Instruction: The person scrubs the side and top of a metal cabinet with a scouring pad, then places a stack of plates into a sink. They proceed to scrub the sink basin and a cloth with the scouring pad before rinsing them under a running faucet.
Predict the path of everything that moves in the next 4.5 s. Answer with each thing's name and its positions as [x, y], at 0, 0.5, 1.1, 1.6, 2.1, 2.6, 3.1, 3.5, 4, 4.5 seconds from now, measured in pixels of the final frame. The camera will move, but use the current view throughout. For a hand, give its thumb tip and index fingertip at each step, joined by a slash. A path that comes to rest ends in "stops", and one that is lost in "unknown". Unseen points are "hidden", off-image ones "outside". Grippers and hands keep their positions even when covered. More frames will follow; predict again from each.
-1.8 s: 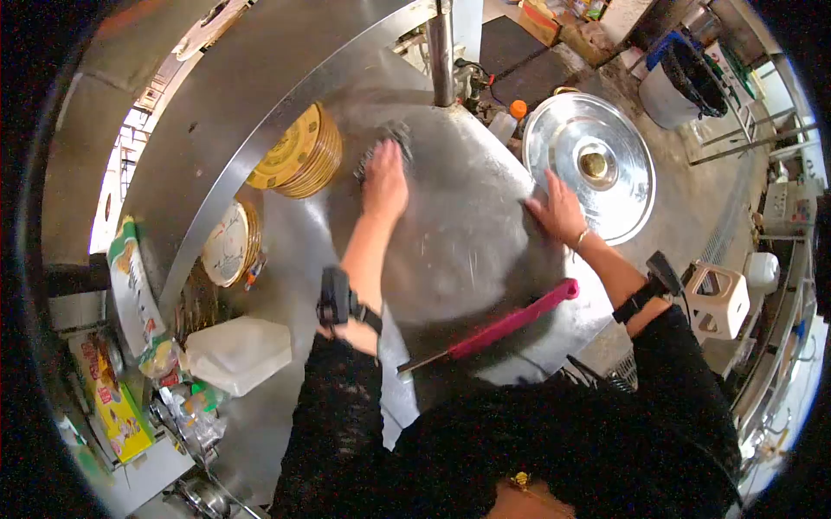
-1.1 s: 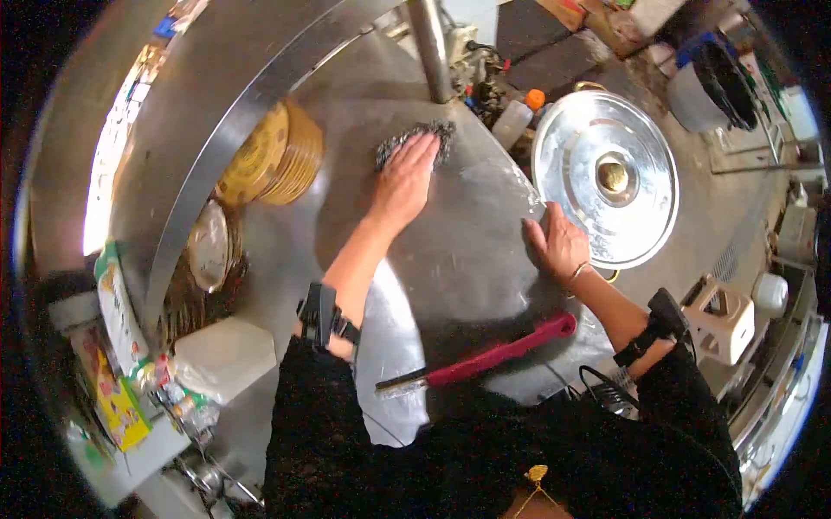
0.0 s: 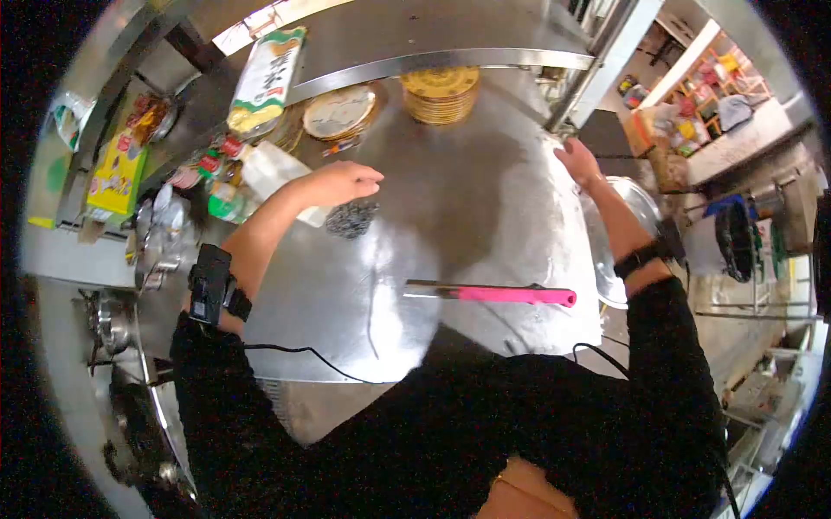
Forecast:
stack of yellow patterned plates: [440, 92] [440, 92] [445, 111] [527, 280] [648, 425] [691, 465] [735, 440] [760, 417] [770, 408] [756, 451]
left hand: [374, 195]/[380, 180] [384, 81]/[387, 96] [418, 94]/[421, 98] [496, 258]/[498, 248] [649, 407]/[646, 392] [703, 444]/[697, 443] [748, 426]/[745, 425] [770, 404]/[767, 403] [777, 396]/[773, 397] [764, 444]/[760, 446]
right hand: [550, 151]/[564, 140] [496, 74]/[503, 83] [473, 94]/[468, 101] [563, 299]/[557, 279] [659, 452]/[664, 422] [690, 487]/[692, 473] [732, 456]/[726, 457] [759, 431]/[755, 430] [771, 419]/[764, 422] [756, 459]/[749, 464]

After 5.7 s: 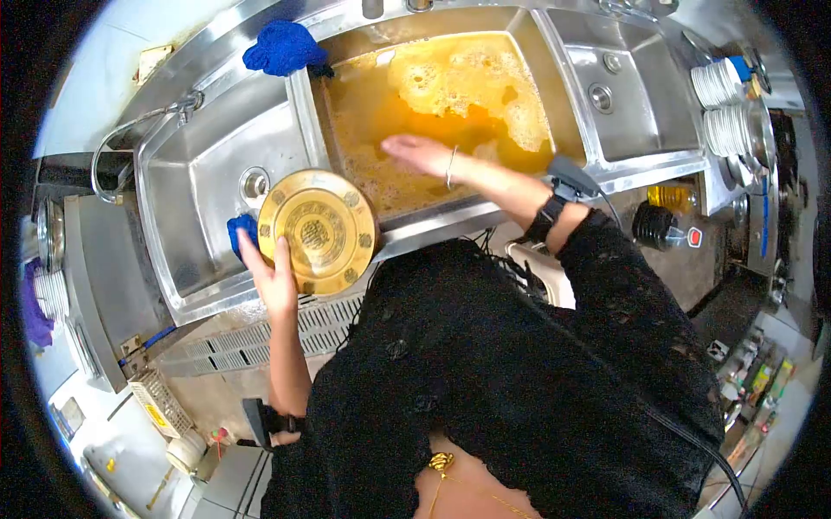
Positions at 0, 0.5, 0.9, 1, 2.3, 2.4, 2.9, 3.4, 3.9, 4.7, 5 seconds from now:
stack of yellow patterned plates: [318, 232] [327, 201] [331, 193] [331, 191] [326, 191] [325, 191] [326, 197] [335, 214] [339, 217] [334, 225] [330, 229]
left hand: [276, 241]/[242, 229] [305, 224]/[269, 196] [308, 220]/[271, 194] [307, 219]/[271, 194] [304, 216]/[268, 192] [304, 216]/[268, 192] [301, 218]/[268, 192] [305, 221]/[270, 196] [306, 222]/[273, 197] [306, 223]/[268, 202] [306, 225]/[268, 202]
right hand: [382, 149]/[381, 144] [441, 141]/[446, 138] [435, 135]/[437, 132] [436, 136]/[437, 133] [440, 135]/[441, 131] [440, 137]/[442, 132] [475, 103]/[472, 87] [512, 157]/[503, 146] [485, 135]/[496, 124] [494, 147]/[487, 119] [463, 172]/[460, 161]

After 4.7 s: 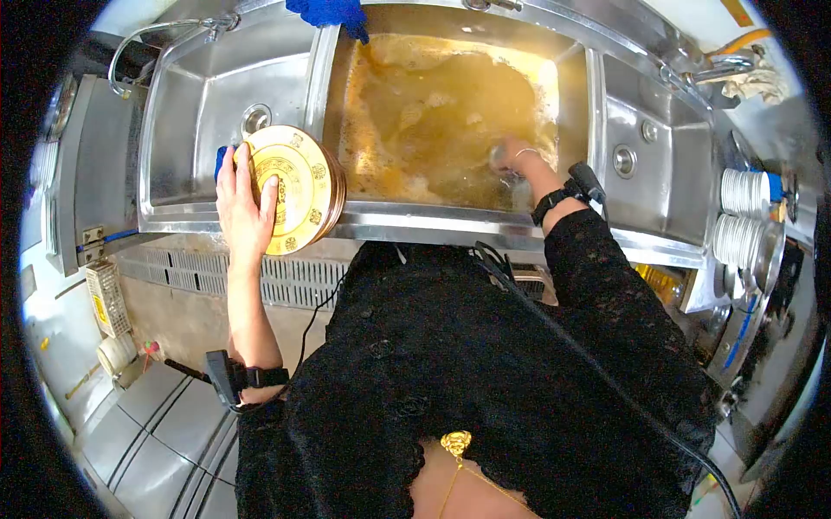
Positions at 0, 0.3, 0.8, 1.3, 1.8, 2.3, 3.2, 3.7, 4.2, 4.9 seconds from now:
off-white dishcloth: hidden hidden hidden hidden hidden hidden [476, 153] [514, 152] [559, 153] [524, 109]
left hand: [271, 178]/[243, 145] [271, 180]/[242, 146] [240, 178]/[234, 168] [236, 179]/[240, 169] [231, 185]/[237, 177] [202, 231]/[172, 195] [485, 170]/[473, 156] [530, 152]/[512, 125] [532, 154]/[600, 133] [519, 103]/[514, 93]
right hand: [496, 168]/[501, 138] [454, 181]/[456, 169] [290, 175]/[299, 140] [314, 172]/[315, 147] [524, 145]/[531, 135] [505, 182]/[514, 169] [504, 159]/[478, 165] [535, 125]/[508, 120] [561, 125]/[558, 135] [523, 116]/[524, 110]

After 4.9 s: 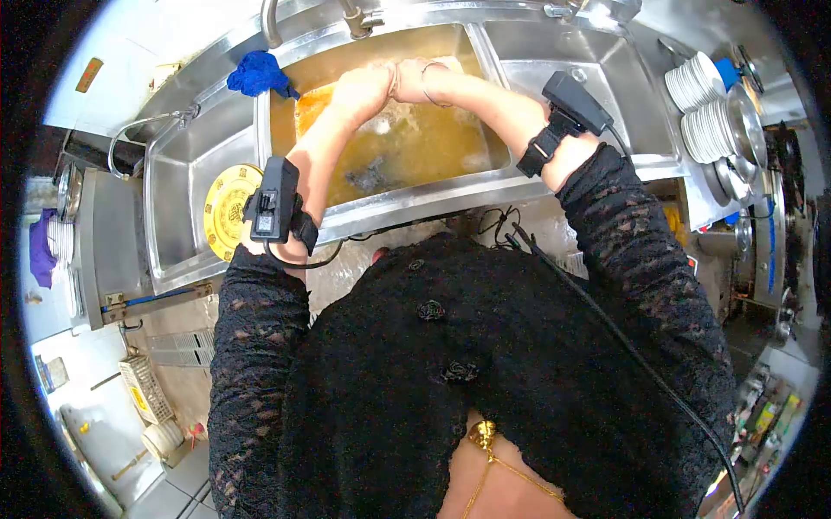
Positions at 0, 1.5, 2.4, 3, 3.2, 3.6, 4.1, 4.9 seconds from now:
off-white dishcloth: [391, 86] [372, 110] [390, 136] [380, 126] [383, 125] [397, 111] [468, 77] [378, 108]
left hand: [384, 83]/[381, 79] [336, 93]/[347, 93] [362, 121]/[360, 107] [326, 115]/[329, 104] [314, 117]/[319, 104] [256, 153]/[256, 132] [165, 298]/[162, 294] [381, 110]/[392, 105]
right hand: [386, 89]/[393, 87] [398, 107]/[390, 101] [382, 107]/[373, 112] [370, 99]/[364, 102] [381, 93]/[371, 95] [432, 70]/[424, 64] [474, 46]/[465, 44] [363, 100]/[356, 101]

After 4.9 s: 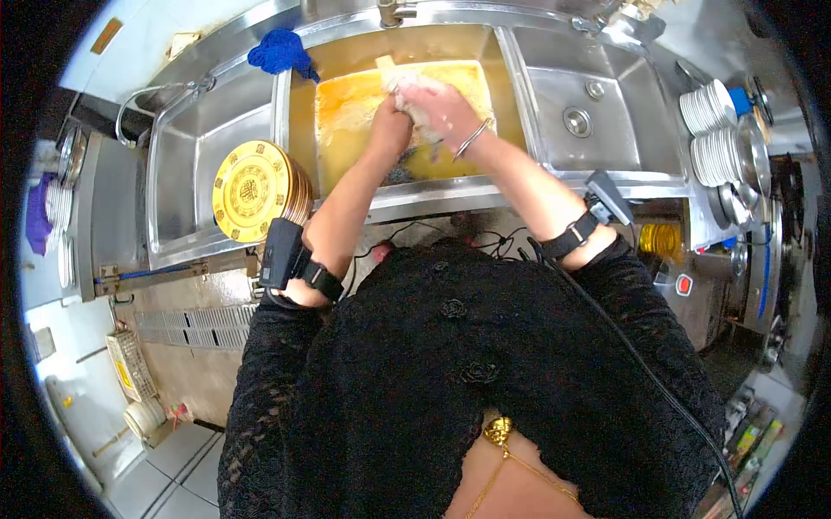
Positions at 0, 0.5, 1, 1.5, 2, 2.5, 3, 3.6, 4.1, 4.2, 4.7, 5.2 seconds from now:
steel wool scouring pad: [400, 174] [400, 174] [400, 174] [400, 174] [400, 174] [400, 174] [400, 174] [400, 174] [400, 174] [400, 174] [380, 173] [465, 41]
off-white dishcloth: [413, 99] [407, 122] [416, 122] [430, 125] [401, 138] [432, 91] [442, 118] [380, 109] [364, 137] [361, 142] [350, 165] [352, 166]
left hand: [414, 101]/[425, 97] [406, 105]/[425, 109] [438, 131]/[440, 128] [411, 114]/[434, 113] [394, 127]/[400, 132] [429, 87]/[437, 82] [425, 129]/[432, 107] [368, 108]/[371, 99] [370, 110]/[365, 110] [367, 119]/[360, 116] [353, 175]/[339, 169] [353, 183]/[340, 172]
right hand: [402, 88]/[393, 88] [409, 95]/[395, 102] [432, 98]/[435, 100] [463, 117]/[435, 109] [431, 179]/[424, 138] [419, 119]/[432, 85] [427, 102]/[418, 107] [380, 123]/[384, 119] [382, 108]/[376, 102] [377, 114]/[370, 108] [402, 181]/[383, 175] [473, 51]/[468, 38]

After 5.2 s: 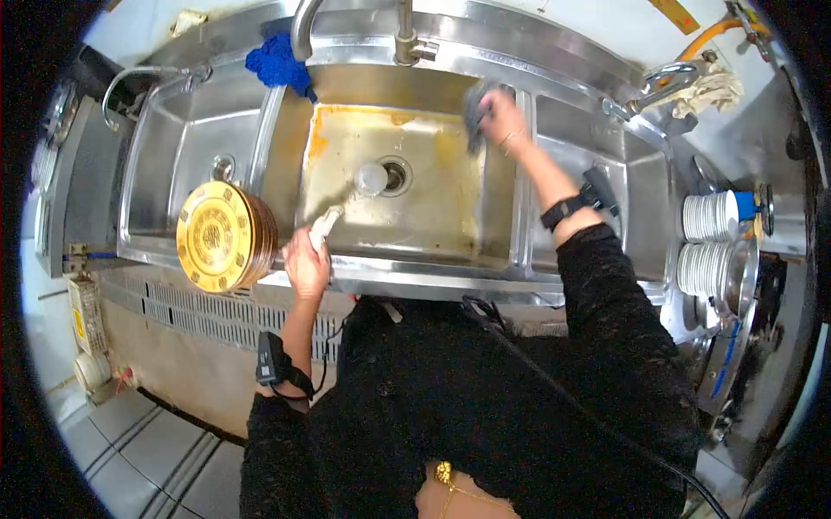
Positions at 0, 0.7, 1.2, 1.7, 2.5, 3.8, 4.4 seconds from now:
steel wool scouring pad: [479, 112] [495, 90] stops
off-white dishcloth: [323, 226] [325, 224] [323, 227] [322, 227] [324, 223] [323, 226] [392, 178]
steel gooseneck faucet: [405, 18] [401, 10] outside outside [506, 33] hidden hidden
left hand: [321, 244]/[309, 229] [321, 245]/[310, 229] [319, 246]/[309, 230] [319, 248]/[306, 233] [320, 247]/[310, 229] [319, 243]/[309, 228] [343, 226]/[333, 203]
right hand: [485, 118]/[484, 102] [424, 55]/[430, 36] [401, 14]/outside outside [484, 42]/[478, 46] [301, 88]/[303, 72] [382, 193]/[390, 187]

